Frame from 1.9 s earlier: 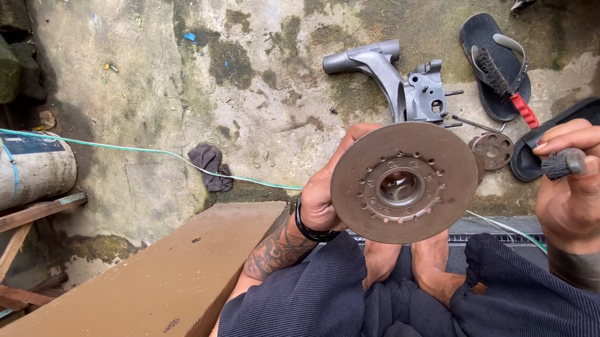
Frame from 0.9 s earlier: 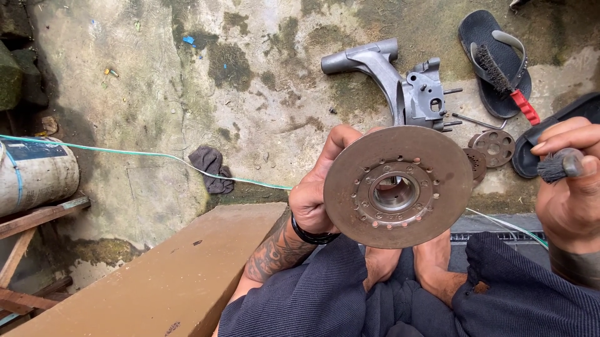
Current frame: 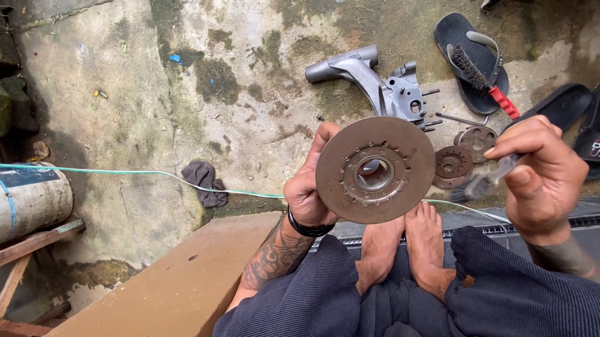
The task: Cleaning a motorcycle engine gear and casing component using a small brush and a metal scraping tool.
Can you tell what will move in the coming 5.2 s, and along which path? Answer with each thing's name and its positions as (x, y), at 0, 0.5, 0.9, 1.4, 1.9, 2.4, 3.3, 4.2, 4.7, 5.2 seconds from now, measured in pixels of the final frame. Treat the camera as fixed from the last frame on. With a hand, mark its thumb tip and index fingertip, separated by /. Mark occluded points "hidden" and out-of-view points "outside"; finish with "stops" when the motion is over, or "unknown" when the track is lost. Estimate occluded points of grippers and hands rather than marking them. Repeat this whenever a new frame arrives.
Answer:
round metal clutch plate with gear: (375, 170) (380, 169) (383, 169) (401, 172) (418, 158) (443, 158) (436, 156) (422, 138) (401, 141) (346, 126)
clear-handled toothbrush: (499, 172) (476, 172) (472, 188) (586, 114) (517, 126) (596, 140) (579, 129) (465, 179) (453, 138) (421, 150)
left hand: (332, 175)/(339, 142) (338, 176)/(345, 142) (339, 174)/(349, 142) (386, 196)/(383, 148) (418, 186)/(443, 169) (423, 186)/(417, 155) (409, 188)/(407, 141) (416, 166)/(408, 135) (414, 185)/(387, 94) (370, 167)/(319, 82)
right hand: (507, 171)/(490, 159) (471, 180)/(493, 153) (470, 189)/(489, 159) (588, 121)/(544, 122) (447, 174)/(438, 150) (480, 164)/(476, 148) (473, 163)/(465, 143) (422, 169)/(443, 129) (447, 159)/(435, 120) (430, 156)/(416, 142)

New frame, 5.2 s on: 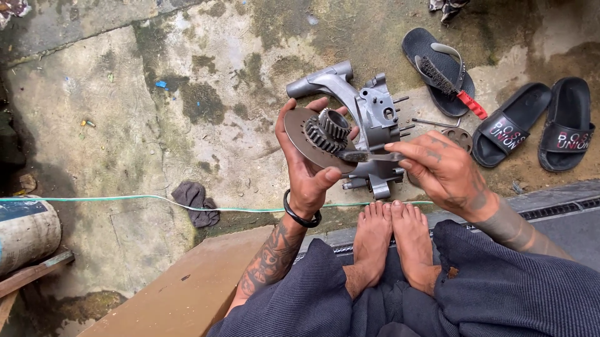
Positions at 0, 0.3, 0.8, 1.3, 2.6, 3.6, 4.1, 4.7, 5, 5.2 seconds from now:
round metal clutch plate with gear: (321, 139) (333, 148) (335, 146) (345, 147) (325, 149) (329, 150) (333, 143) (352, 147) (360, 154) (369, 159)
clear-handled toothbrush: (394, 156) (390, 165) (416, 148) (419, 147) (423, 134) (403, 174) (415, 155) (444, 140) (438, 129) (435, 117)
left hand: (345, 175)/(293, 100) (348, 193)/(305, 103) (313, 164)/(326, 109) (314, 154)/(343, 118) (297, 175)/(318, 101) (302, 184)/(323, 97) (292, 160)/(338, 101) (305, 138)/(338, 126) (319, 137)/(352, 129) (338, 141)/(368, 134)
right hand: (402, 161)/(388, 149) (401, 166)/(389, 152) (425, 160)/(414, 141) (433, 153)/(422, 136) (434, 147)/(423, 128) (423, 174)/(406, 160) (425, 160)/(413, 145) (451, 136)/(446, 121) (447, 128)/(438, 113) (442, 126)/(432, 115)

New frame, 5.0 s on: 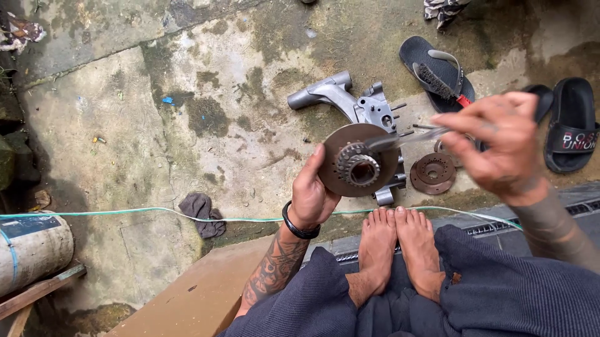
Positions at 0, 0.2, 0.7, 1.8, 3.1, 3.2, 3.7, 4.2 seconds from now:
round metal clutch plate with gear: (358, 161) (367, 165) (372, 168) (355, 154) (361, 158) (364, 157) (355, 148) (337, 144)
clear-handled toothbrush: (433, 134) (430, 123) (421, 128) (427, 157) (451, 142) (434, 153) (401, 161) (438, 151)
left hand: (317, 146)/(349, 137) (336, 149)/(365, 142) (339, 147)/(370, 144) (334, 154)/(350, 139) (344, 155)/(361, 147) (346, 154)/(365, 157) (357, 156)/(359, 127) (322, 144)/(338, 130)
right hand: (442, 132)/(432, 119) (437, 131)/(427, 120) (429, 132)/(419, 123) (434, 154)/(428, 140) (462, 138)/(458, 129) (444, 144)/(446, 136) (418, 168)/(407, 158) (463, 156)/(454, 149)

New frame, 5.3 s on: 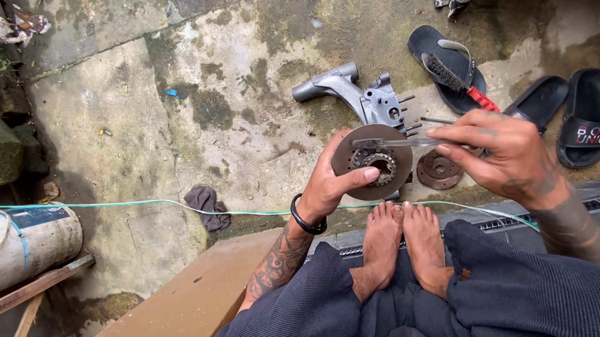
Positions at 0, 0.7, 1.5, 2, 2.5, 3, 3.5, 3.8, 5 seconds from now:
round metal clutch plate with gear: (372, 163) (373, 165) (419, 265) (359, 297) (320, 199) (332, 125) (328, 115) (339, 125) (352, 142)
clear-handled toothbrush: (422, 142) (482, 125) outside outside (477, 142) (419, 121) (395, 60) (410, 54) (413, 85)
left hand: (371, 175)/(368, 140) (364, 178)/(360, 140) (406, 305)/(410, 188) (338, 323)/(323, 236) (288, 217)/(292, 155) (288, 122)/(301, 94) (299, 117)/(308, 98) (308, 123)/(319, 104) (340, 144)/(343, 120)
right hand: (448, 142)/(438, 128) (519, 129)/(510, 120) outside outside (500, 153)/(528, 125) (433, 121)/(441, 98) (410, 66)/(415, 48) (424, 59)/(434, 43) (423, 84)/(438, 66)

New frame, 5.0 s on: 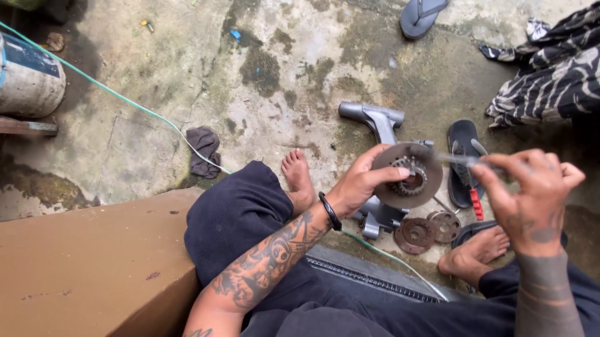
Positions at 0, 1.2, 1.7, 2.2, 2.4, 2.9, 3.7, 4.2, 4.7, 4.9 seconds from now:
round metal clutch plate with gear: (407, 176) (394, 167) (390, 170) (391, 170) (390, 170) (386, 159) (396, 155) (403, 165) (397, 175) (390, 171)
clear-handled toothbrush: (466, 161) (454, 185) (484, 166) (460, 185) (473, 173) (452, 177) (435, 191) (468, 175) (457, 178) (456, 180)
left hand: (401, 173)/(405, 156) (386, 166)/(389, 147) (384, 166)/(385, 151) (386, 167)/(387, 153) (383, 167)/(384, 152) (390, 170)/(383, 145) (401, 174)/(396, 141) (405, 184)/(403, 149) (389, 166)/(388, 150) (382, 162)/(378, 146)
right hand: (475, 165)/(492, 159) (468, 185)/(475, 179) (479, 172)/(495, 168) (463, 185)/(473, 179) (474, 183)/(487, 176) (454, 183)/(467, 179) (456, 203)/(454, 216) (485, 200)/(479, 188) (482, 197)/(475, 182) (479, 198)/(472, 183)

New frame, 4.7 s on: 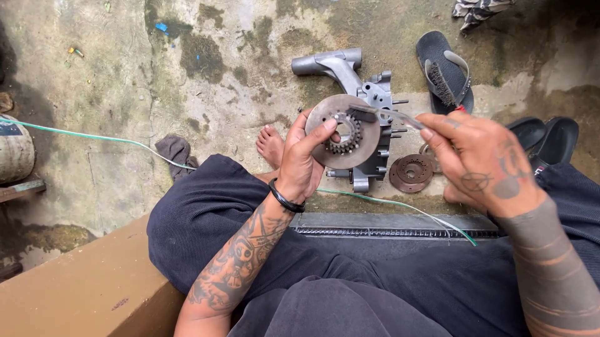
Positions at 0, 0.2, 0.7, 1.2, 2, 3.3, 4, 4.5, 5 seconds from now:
round metal clutch plate with gear: (342, 132) (337, 129) (351, 152) (353, 156) (332, 141) (340, 148) (345, 150) (341, 143) (267, 92)
clear-handled toothbrush: (401, 118) (399, 121) (387, 127) (376, 130) (395, 127) (414, 115) (394, 132) (403, 119) (338, 173)
left hand: (328, 127)/(328, 108) (323, 123)/(321, 106) (329, 135)/(351, 136) (333, 137)/(375, 142) (314, 133)/(344, 117) (317, 131)/(360, 121) (322, 133)/(362, 125) (318, 128)/(357, 116) (247, 90)/(276, 58)
right hand: (430, 131)/(422, 116) (426, 134)/(416, 120) (409, 137)/(400, 124) (383, 145)/(377, 138) (403, 132)/(406, 120) (420, 125)/(424, 111) (405, 136)/(409, 121) (414, 123)/(419, 111) (357, 178)/(353, 170)

